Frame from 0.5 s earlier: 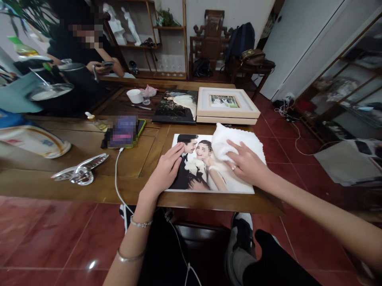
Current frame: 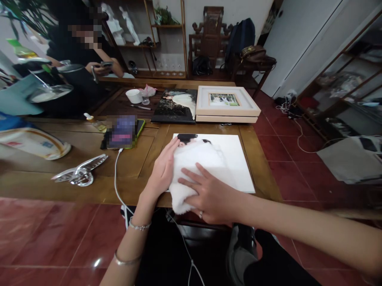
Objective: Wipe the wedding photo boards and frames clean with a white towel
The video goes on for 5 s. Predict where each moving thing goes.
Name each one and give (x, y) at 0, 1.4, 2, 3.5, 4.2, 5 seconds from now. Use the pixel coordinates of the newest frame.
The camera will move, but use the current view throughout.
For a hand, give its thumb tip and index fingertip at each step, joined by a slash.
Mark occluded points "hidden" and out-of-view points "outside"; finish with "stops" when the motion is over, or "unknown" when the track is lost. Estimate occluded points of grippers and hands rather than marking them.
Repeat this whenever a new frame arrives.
white towel: (198, 172) (240, 141) (251, 178) (229, 138) (238, 178) (238, 162)
left hand: (174, 155)/(182, 141) (185, 161)/(192, 150) stops
right hand: (191, 210)/(185, 203) (233, 149)/(228, 151) (253, 200)/(249, 209) (231, 148)/(216, 146) (246, 210)/(228, 209) (239, 187)/(226, 183)

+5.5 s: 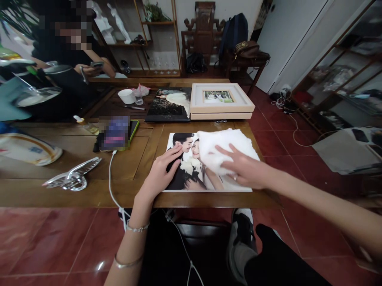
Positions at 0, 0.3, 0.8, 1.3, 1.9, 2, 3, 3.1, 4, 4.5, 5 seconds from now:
white towel: (227, 153) (229, 136) (234, 183) (220, 134) (216, 167) (215, 154) (213, 157) (211, 145) (219, 156) (191, 170) (239, 152)
left hand: (181, 160)/(187, 150) (181, 160)/(187, 150) (181, 160)/(187, 150) (181, 160)/(187, 150) (182, 160)/(187, 150) (182, 160)/(187, 150) (181, 160)/(187, 149) (181, 160)/(187, 150) (181, 160)/(186, 150) (163, 154)/(174, 141) (182, 160)/(187, 149)
right hand: (230, 173)/(218, 171) (229, 148)/(217, 145) (238, 220)/(224, 218) (217, 148)/(206, 143) (215, 196)/(202, 192) (212, 176)/(202, 171) (208, 181)/(196, 178) (204, 163)/(195, 161) (212, 178)/(202, 175) (183, 203)/(173, 198) (233, 168)/(228, 171)

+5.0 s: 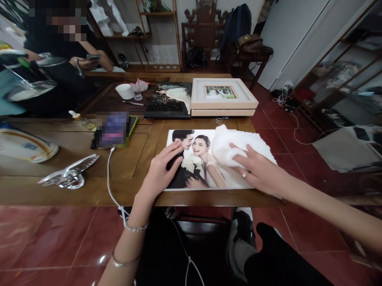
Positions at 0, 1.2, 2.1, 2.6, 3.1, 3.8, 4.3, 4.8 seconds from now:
white towel: (242, 150) (237, 135) (233, 137) (242, 161) (235, 144) (247, 179) (236, 138) (245, 172)
right hand: (235, 166)/(230, 169) (228, 137)/(230, 144) (227, 149)/(223, 149) (245, 188)/(242, 191) (235, 161)/(231, 162) (252, 212)/(249, 219) (231, 147)/(229, 149) (243, 200)/(238, 203)

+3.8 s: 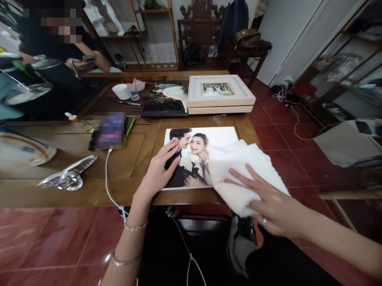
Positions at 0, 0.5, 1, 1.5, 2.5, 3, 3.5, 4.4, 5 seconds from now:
white towel: (245, 176) (234, 135) (243, 169) (225, 135) (219, 140) (220, 149) (218, 145) (212, 152) (212, 165)
right hand: (250, 209)/(248, 216) (229, 145)/(227, 146) (241, 197)/(236, 200) (217, 147)/(212, 148) (212, 155)/(205, 157) (214, 169)/(204, 171) (211, 162)/(202, 164) (205, 173)/(195, 174) (202, 197)/(193, 196)

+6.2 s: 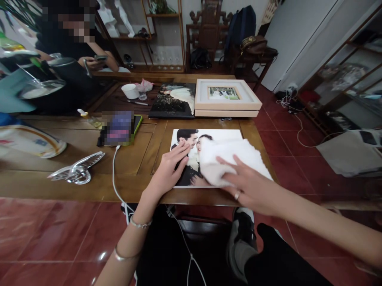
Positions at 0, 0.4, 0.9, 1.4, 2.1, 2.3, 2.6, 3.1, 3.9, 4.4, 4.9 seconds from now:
white towel: (233, 162) (208, 135) (231, 133) (250, 166) (242, 135) (246, 143) (265, 187) (241, 140) (238, 165) (232, 144) (234, 160)
right hand: (226, 185)/(214, 186) (188, 139)/(188, 143) (221, 138)/(218, 140) (248, 192)/(243, 194) (234, 127)/(232, 135) (237, 144)/(239, 151) (261, 205)/(267, 211) (228, 135)/(228, 142) (231, 182)/(229, 187) (220, 152)/(222, 159) (225, 171)/(223, 176)

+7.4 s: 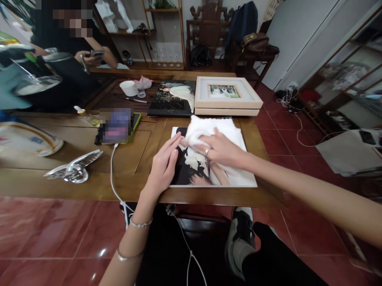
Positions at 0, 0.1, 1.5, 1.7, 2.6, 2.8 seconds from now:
white towel: (213, 136) (204, 150) (249, 136) (258, 146) (260, 135) (273, 159)
left hand: (177, 151)/(185, 137) (173, 150)/(182, 135) (187, 157)/(193, 148) stops
right hand: (196, 145)/(198, 153) (189, 169)/(185, 172) (236, 128)/(243, 137) (243, 141)/(251, 151) (248, 127)/(250, 136) (259, 154)/(262, 165)

